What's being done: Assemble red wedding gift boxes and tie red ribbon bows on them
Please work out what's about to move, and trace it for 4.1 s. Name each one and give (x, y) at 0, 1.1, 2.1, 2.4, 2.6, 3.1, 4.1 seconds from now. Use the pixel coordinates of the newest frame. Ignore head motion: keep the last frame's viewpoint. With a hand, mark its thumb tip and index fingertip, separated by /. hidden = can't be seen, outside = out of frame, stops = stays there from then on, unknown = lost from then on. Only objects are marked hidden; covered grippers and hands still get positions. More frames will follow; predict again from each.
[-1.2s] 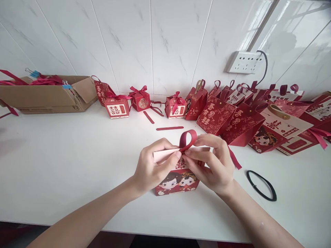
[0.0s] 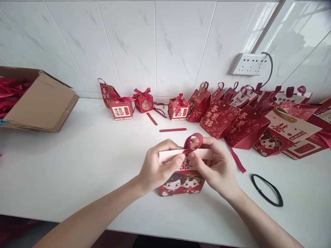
red wedding gift box with cartoon couple and loop handle: (181, 174) (185, 176) (191, 177) (191, 178) (192, 178) (193, 179) (191, 180)
left hand: (184, 156)/(183, 158) (190, 160)/(189, 161) (192, 160)/(188, 160) (195, 162)/(189, 163) (195, 161)/(186, 164) (198, 160)/(185, 163) (197, 162)/(193, 158)
right hand: (191, 154)/(191, 145) (194, 153)/(196, 155) (205, 150)/(200, 146) (200, 154)/(197, 154) (201, 153)/(199, 154) (198, 153)/(200, 141) (198, 159)/(200, 160)

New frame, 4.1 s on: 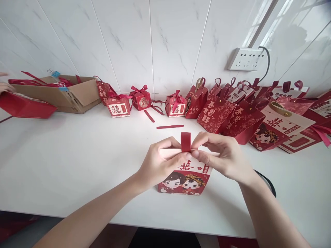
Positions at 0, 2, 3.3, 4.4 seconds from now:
right hand: (192, 154)/(194, 155) (192, 156)/(197, 156) (195, 160)/(195, 159) (196, 161)/(197, 162)

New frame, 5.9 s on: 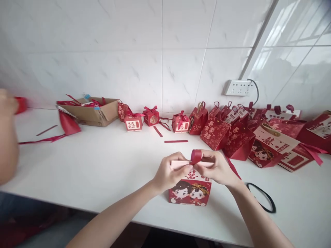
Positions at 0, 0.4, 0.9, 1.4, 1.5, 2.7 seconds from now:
red wedding gift box with cartoon couple and loop handle: (190, 184) (190, 191) (192, 184) (187, 185) (188, 183) (188, 200)
left hand: (192, 167)/(185, 169) (177, 187)/(176, 171) outside (67, 169)/(72, 186) (83, 166)/(80, 185) (139, 231)/(165, 195)
right hand: (196, 167)/(197, 168) (192, 169)/(197, 171) (192, 186)/(194, 168) (191, 193)/(194, 175) (192, 193)/(193, 175) (197, 222)/(196, 202)

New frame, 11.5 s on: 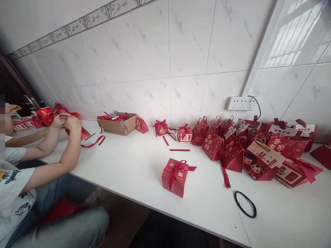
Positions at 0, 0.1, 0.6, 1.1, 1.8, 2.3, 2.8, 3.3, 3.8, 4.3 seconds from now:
square red gift box with white label and ribbon bow: (175, 178) (175, 178) (175, 178) (175, 178) (179, 171) (181, 171) (181, 170) (179, 174) (172, 165) (171, 164)

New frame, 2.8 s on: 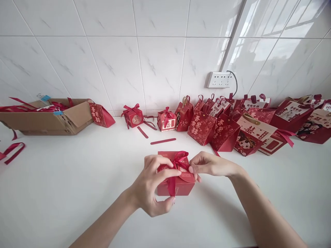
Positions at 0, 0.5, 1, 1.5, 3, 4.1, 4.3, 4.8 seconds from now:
square red gift box with white label and ribbon bow: (176, 174) (174, 180) (161, 169) (161, 170) (171, 168) (167, 177) stops
left hand: (168, 195)/(177, 176) (153, 161)/(152, 166) (114, 148)/(112, 152) (110, 141)/(108, 146) (159, 169)/(147, 174) (147, 172)/(143, 180) (149, 169)/(140, 174) (147, 170)/(146, 178)
right hand: (187, 171)/(195, 181) (190, 171)/(197, 180) (214, 150)/(230, 159) (237, 147)/(242, 159) (185, 153)/(188, 162) (183, 163)/(189, 175) (181, 163)/(191, 176) (184, 168)/(189, 181)

